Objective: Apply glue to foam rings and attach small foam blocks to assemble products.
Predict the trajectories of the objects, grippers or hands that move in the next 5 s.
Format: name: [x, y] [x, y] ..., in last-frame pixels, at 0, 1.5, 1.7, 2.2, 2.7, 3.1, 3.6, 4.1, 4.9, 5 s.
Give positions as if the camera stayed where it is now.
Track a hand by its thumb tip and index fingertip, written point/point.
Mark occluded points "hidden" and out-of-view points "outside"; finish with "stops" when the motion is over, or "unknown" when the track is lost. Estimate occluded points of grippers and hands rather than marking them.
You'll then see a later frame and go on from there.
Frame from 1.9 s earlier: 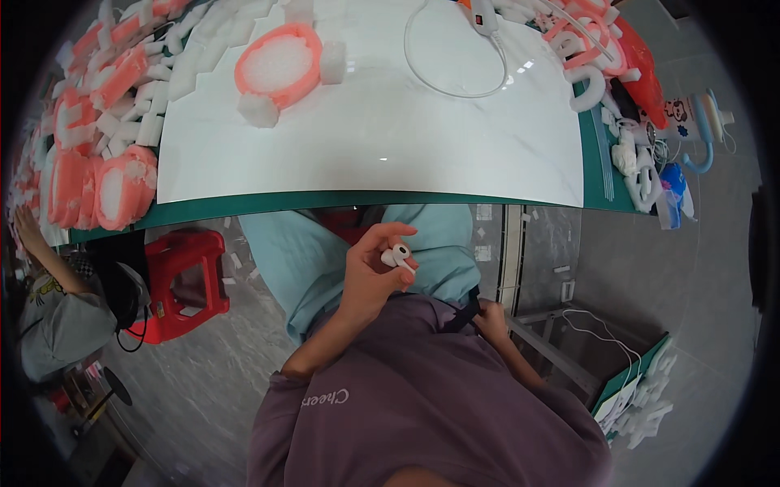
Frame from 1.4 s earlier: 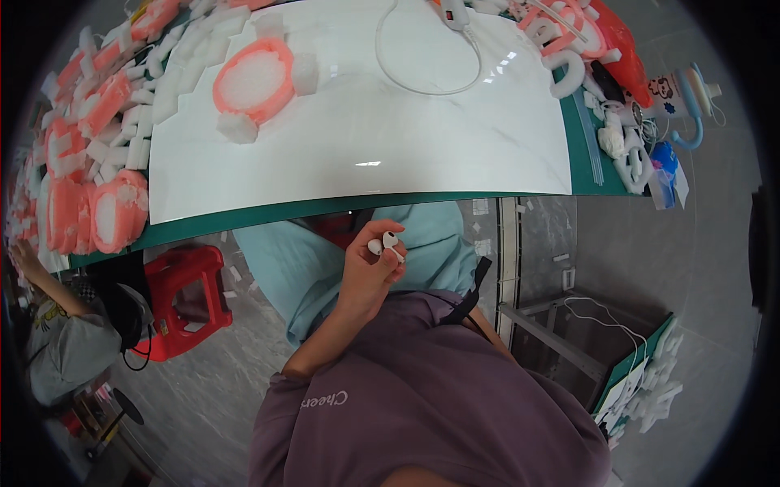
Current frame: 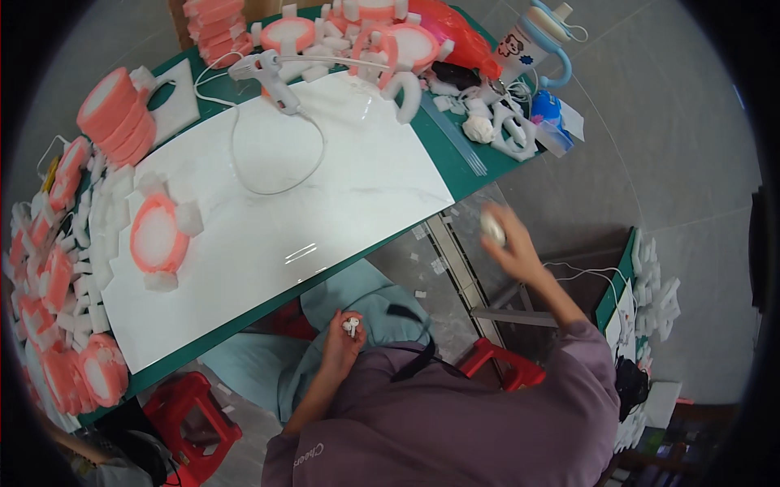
cream earbud charging case: [492, 229] [450, 166] stops
white tissue: [573, 122] [364, 254] [352, 283] [368, 315] [371, 319] [364, 318] [356, 317] [331, 327] [324, 319] [331, 318]
left hand: [338, 311]/[358, 319] [323, 290]/[349, 279] [310, 310]/[331, 295] [335, 337]/[346, 329] [338, 335]/[349, 327] [336, 333]/[346, 325] [320, 327]/[353, 319] [309, 311]/[328, 289] [326, 326]/[331, 309] [331, 326]/[335, 314]
right hand: [483, 251]/[483, 218] [364, 322]/[358, 312] [337, 324]/[322, 308] [354, 349]/[341, 336] [350, 347]/[341, 334] [347, 349]/[337, 337] [337, 324]/[343, 326] [327, 291]/[321, 311] [340, 288]/[346, 316] [343, 280]/[350, 309]

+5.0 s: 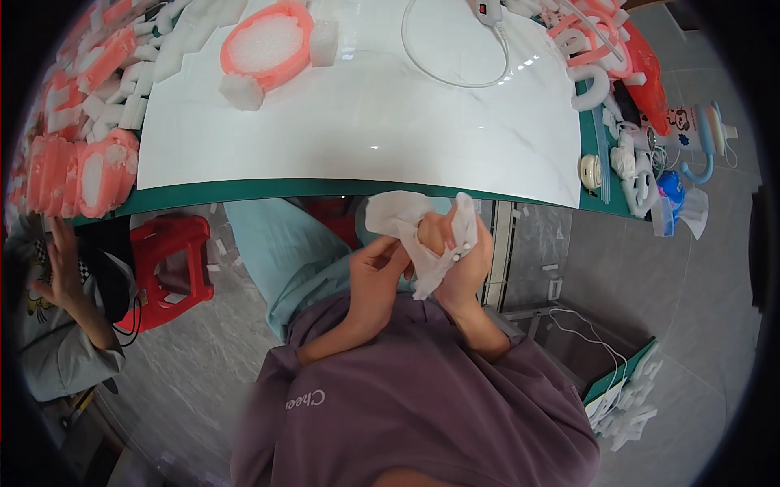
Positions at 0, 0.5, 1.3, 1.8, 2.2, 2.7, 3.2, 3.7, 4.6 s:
white tissue: [420, 240] [416, 247] [355, 203] [339, 214] [338, 207] [329, 211] [330, 213] [325, 199] [320, 207]
left hand: [403, 248]/[412, 237] [389, 219]/[409, 214] [366, 222]/[369, 196] [349, 220]/[355, 187] [350, 216]/[355, 192] [338, 216]/[342, 189] [327, 214]/[335, 196] [318, 217]/[315, 197] [315, 220]/[315, 196]
right hand: [467, 210]/[452, 244] [452, 198]/[447, 228] [363, 216]/[356, 210] [352, 206]/[348, 198] [351, 208]/[342, 190] [345, 226]/[336, 217] [340, 228]/[347, 226] [341, 210]/[337, 197] [337, 226]/[322, 199]

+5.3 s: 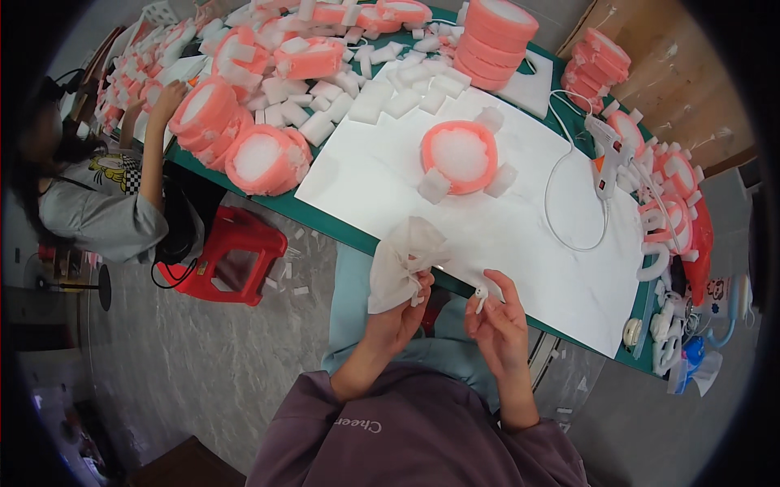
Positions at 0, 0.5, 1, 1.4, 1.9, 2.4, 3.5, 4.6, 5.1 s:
white wireless earbud: [480, 297] [484, 292] [483, 295] [487, 299] [514, 275] hidden hidden [608, 277] hidden
white wireless earbud: hidden hidden hidden hidden hidden hidden [503, 278] [590, 275] [618, 306]
white tissue: [402, 261] [456, 286] [453, 289] [449, 323] [467, 311] [479, 291] [435, 232] [557, 301] [577, 323]
left hand: [418, 288]/[413, 256] [451, 300]/[458, 285] [449, 299]/[459, 287] [447, 315]/[457, 301] [465, 311]/[457, 291] [466, 303]/[465, 282] [426, 234]/[428, 220] [577, 277]/[577, 267] [611, 313]/[601, 296]
right hand: [494, 300]/[482, 279] [475, 310]/[465, 297] [466, 320]/[459, 295] [467, 329]/[469, 306] [484, 308]/[490, 290] [472, 314]/[463, 297] [505, 285]/[481, 273] [595, 290]/[599, 270] [645, 347]/[643, 343]

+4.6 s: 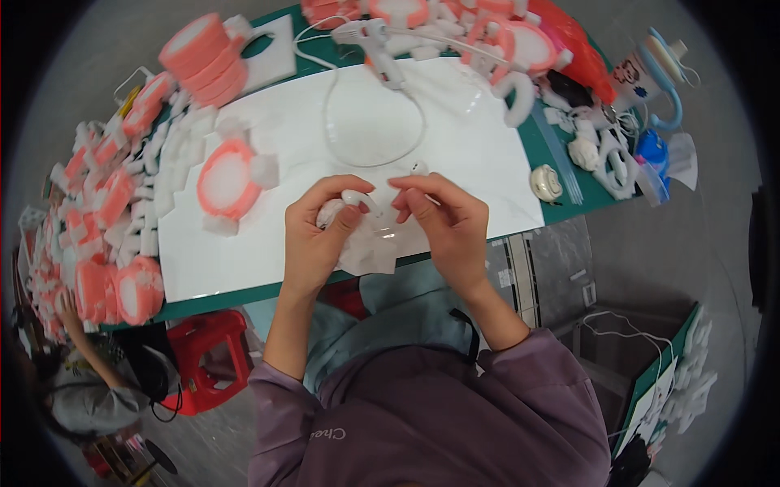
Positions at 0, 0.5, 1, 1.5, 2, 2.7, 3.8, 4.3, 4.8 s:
white wireless earbud: [417, 168] hidden hidden hidden hidden [573, 207] [557, 194] [537, 197] [502, 162]
white wireless earbud: [357, 198] [488, 176] [525, 160] stops
cream earbud charging case: [545, 183] [545, 183] [554, 182] [556, 211] [537, 195] [536, 191] [536, 190] [537, 195] [494, 161]
white tissue: [366, 243] [460, 224] [513, 203] [533, 250] [527, 246] [525, 244] [524, 245] [523, 251] [512, 228]
left hand: [365, 204]/[367, 192] [493, 186]/[472, 176] [534, 176]/[509, 153] [553, 231]/[561, 185] [538, 220]/[542, 186] [537, 215]/[530, 182] [539, 213]/[535, 178] [542, 217]/[539, 179] [506, 179]/[474, 142]
right hand: [409, 195]/[399, 170] [576, 187]/[572, 183] [539, 191]/[562, 178] [567, 219]/[569, 194] [598, 203]/[582, 194] [570, 205]/[576, 198] [558, 203]/[565, 190] [569, 198]/[570, 182] [524, 166]/[529, 151]

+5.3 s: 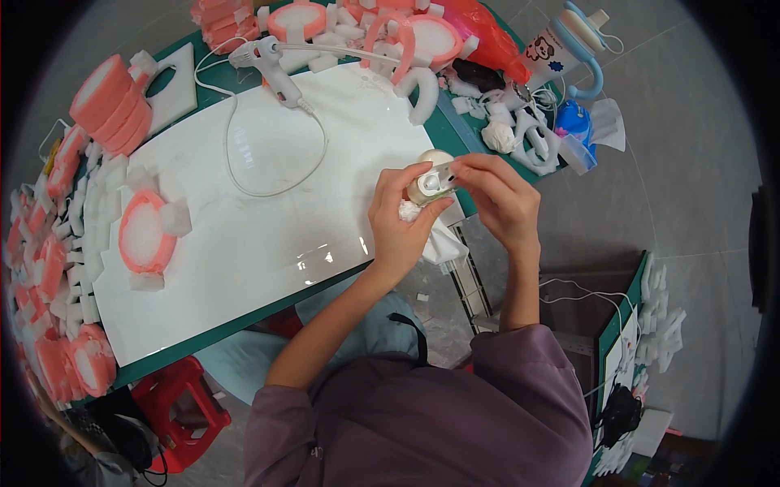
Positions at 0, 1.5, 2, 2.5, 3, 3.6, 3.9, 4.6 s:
white tissue: [440, 241] [340, 381] [370, 367] [387, 296] [381, 284] [372, 304] [369, 291] [352, 311]
left hand: [449, 199]/[423, 163] [389, 370]/[390, 364] [401, 331]/[406, 332] [309, 289]/[354, 263] [295, 273]/[353, 242] [285, 290]/[338, 257] [309, 285]/[357, 250] [343, 309]/[344, 283]
right hand: [466, 181]/[461, 166] [437, 366]/[428, 358] [409, 354]/[400, 347] [408, 365]/[401, 355] [461, 326]/[457, 310] [395, 325]/[378, 281] [390, 293]/[369, 283] [361, 328]/[356, 313]

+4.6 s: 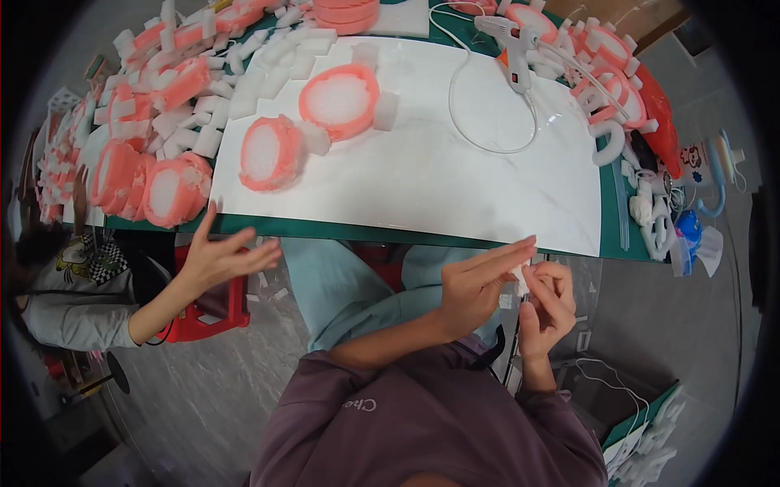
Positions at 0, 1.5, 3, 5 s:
left hand: [508, 270]/[529, 248] [497, 290]/[508, 275] [420, 292]/[429, 282] unknown
right hand: [512, 294]/[524, 277] [508, 289]/[512, 274] [666, 217]/[667, 208] unknown

